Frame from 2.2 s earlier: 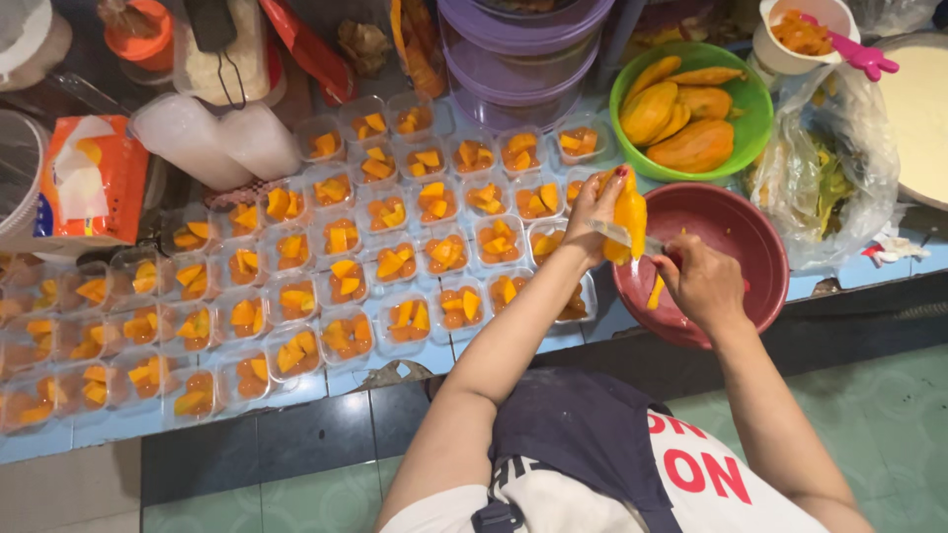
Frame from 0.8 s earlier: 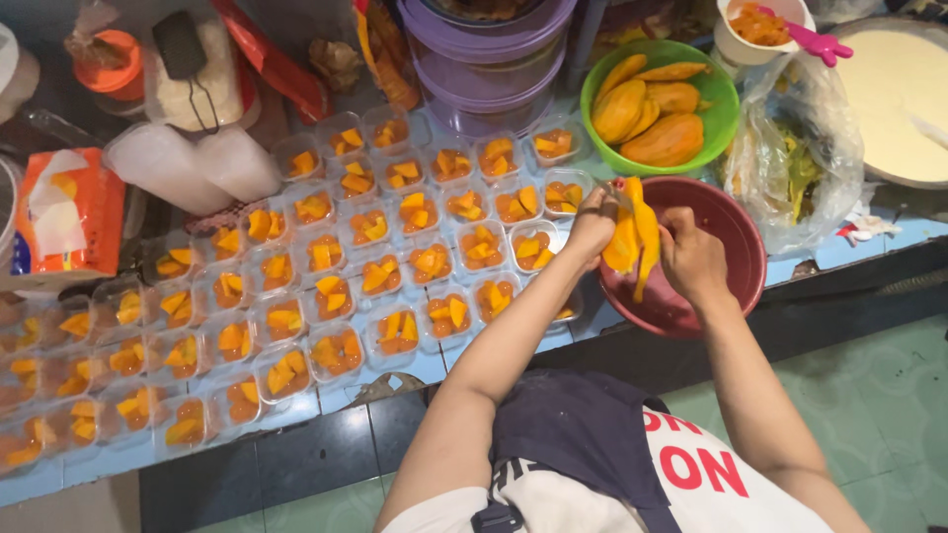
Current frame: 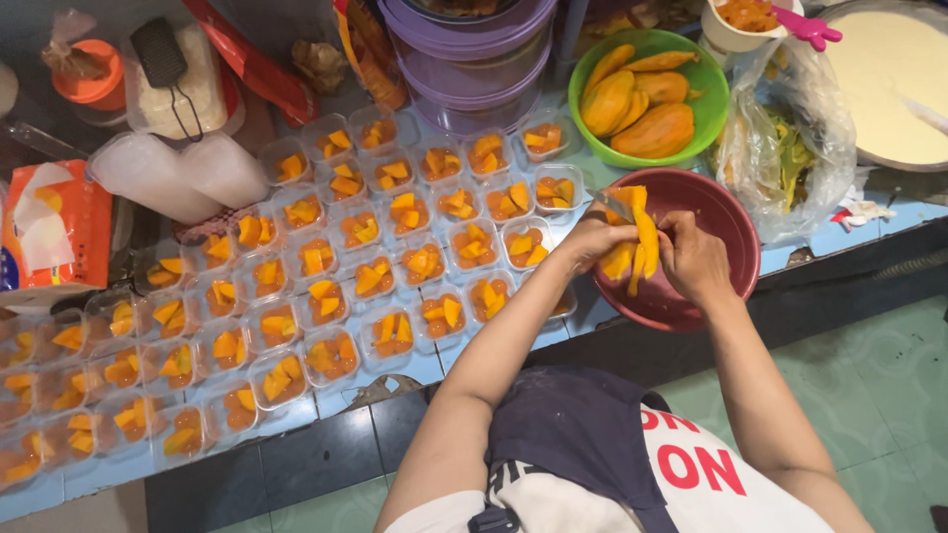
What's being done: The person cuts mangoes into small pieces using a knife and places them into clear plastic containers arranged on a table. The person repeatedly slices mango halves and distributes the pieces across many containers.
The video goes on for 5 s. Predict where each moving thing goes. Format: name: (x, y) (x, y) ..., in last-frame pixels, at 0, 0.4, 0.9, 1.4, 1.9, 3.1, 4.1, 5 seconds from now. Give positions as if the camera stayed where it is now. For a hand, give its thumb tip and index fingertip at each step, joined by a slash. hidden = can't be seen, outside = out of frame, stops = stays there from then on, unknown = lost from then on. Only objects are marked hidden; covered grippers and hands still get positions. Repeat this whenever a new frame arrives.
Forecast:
red-handled kitchen knife: (652, 227) (666, 224) (664, 217) (667, 192) (672, 237) (712, 203) (456, 233) (396, 242)
peeled mango: (619, 244) (631, 230) (636, 232) (646, 230) (622, 269) (624, 250) stops
long mango slice: (649, 240) (659, 233) (659, 236) (666, 223) (648, 305) (629, 232) (428, 252) (367, 225)
left hand: (641, 229)/(636, 199) (649, 225)/(636, 185) (653, 233)/(634, 190) (654, 254)/(635, 206) (637, 238)/(648, 221) (641, 195)/(643, 205) (433, 237)/(428, 231) (374, 217)/(374, 217)
right hand: (656, 235)/(670, 220) (669, 226)/(676, 207) (666, 218)/(664, 189) (675, 200)/(675, 182) (682, 201)/(679, 198) (704, 205)/(689, 206) (467, 246)/(458, 225) (426, 142)/(417, 139)

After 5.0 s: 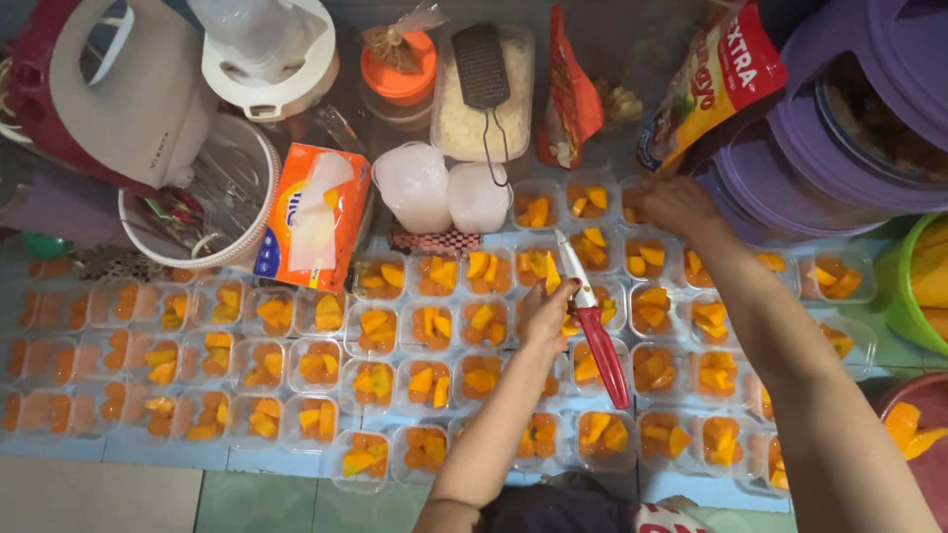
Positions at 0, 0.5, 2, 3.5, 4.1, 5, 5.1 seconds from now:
red-handled kitchen knife: (590, 315) (608, 294) (650, 234) (595, 184) (593, 234) (594, 216) (594, 216)
long mango slice: (554, 281) (571, 262) (631, 247) (558, 268) (579, 229) (585, 208) (585, 208)
left hand: (575, 281)/(569, 279) (595, 261)/(592, 258) (645, 258)/(651, 225) (560, 265)/(566, 252) (585, 248)/(586, 217) (579, 216)/(578, 213) (580, 215)/(578, 211)
right hand: (646, 212)/(634, 204) (652, 251)/(646, 227) (649, 235)/(646, 217) (602, 199)/(582, 180) (601, 231)/(586, 210) (594, 219)/(594, 194) (595, 216)/(595, 194)

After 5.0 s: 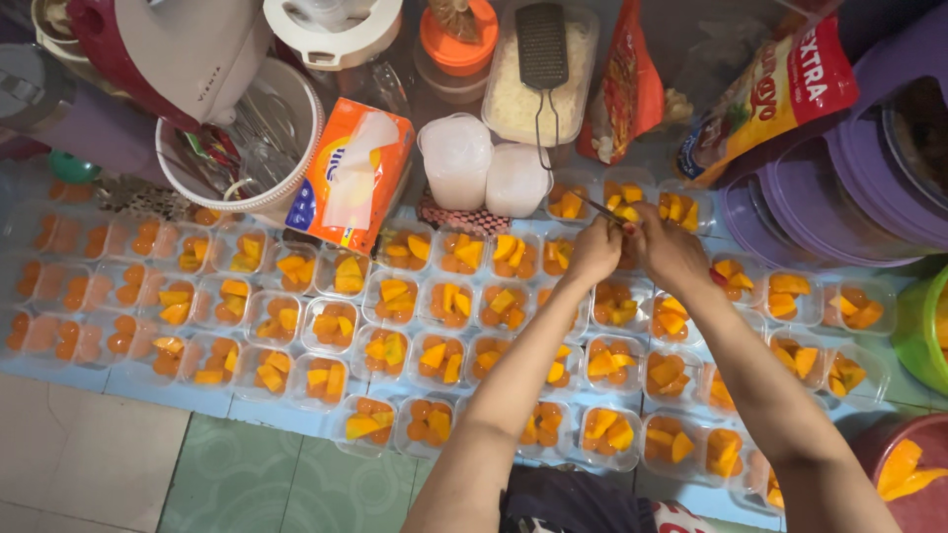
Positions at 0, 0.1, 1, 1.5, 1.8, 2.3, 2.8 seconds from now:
red-handled kitchen knife: (634, 228) (634, 228) (690, 232) (671, 252) (669, 260) (678, 276) (681, 276)
left hand: (616, 225)/(615, 221) (617, 224)/(616, 219) (613, 201)/(617, 182) (571, 220)/(574, 209) (582, 202)/(580, 199) (593, 193)/(590, 189) (598, 201)/(602, 188)
right hand: (633, 231)/(638, 206) (635, 228)/(639, 206) (692, 237)/(694, 222) (692, 224)/(667, 231) (687, 229)/(662, 243) (697, 248)/(677, 256) (700, 249)/(678, 254)

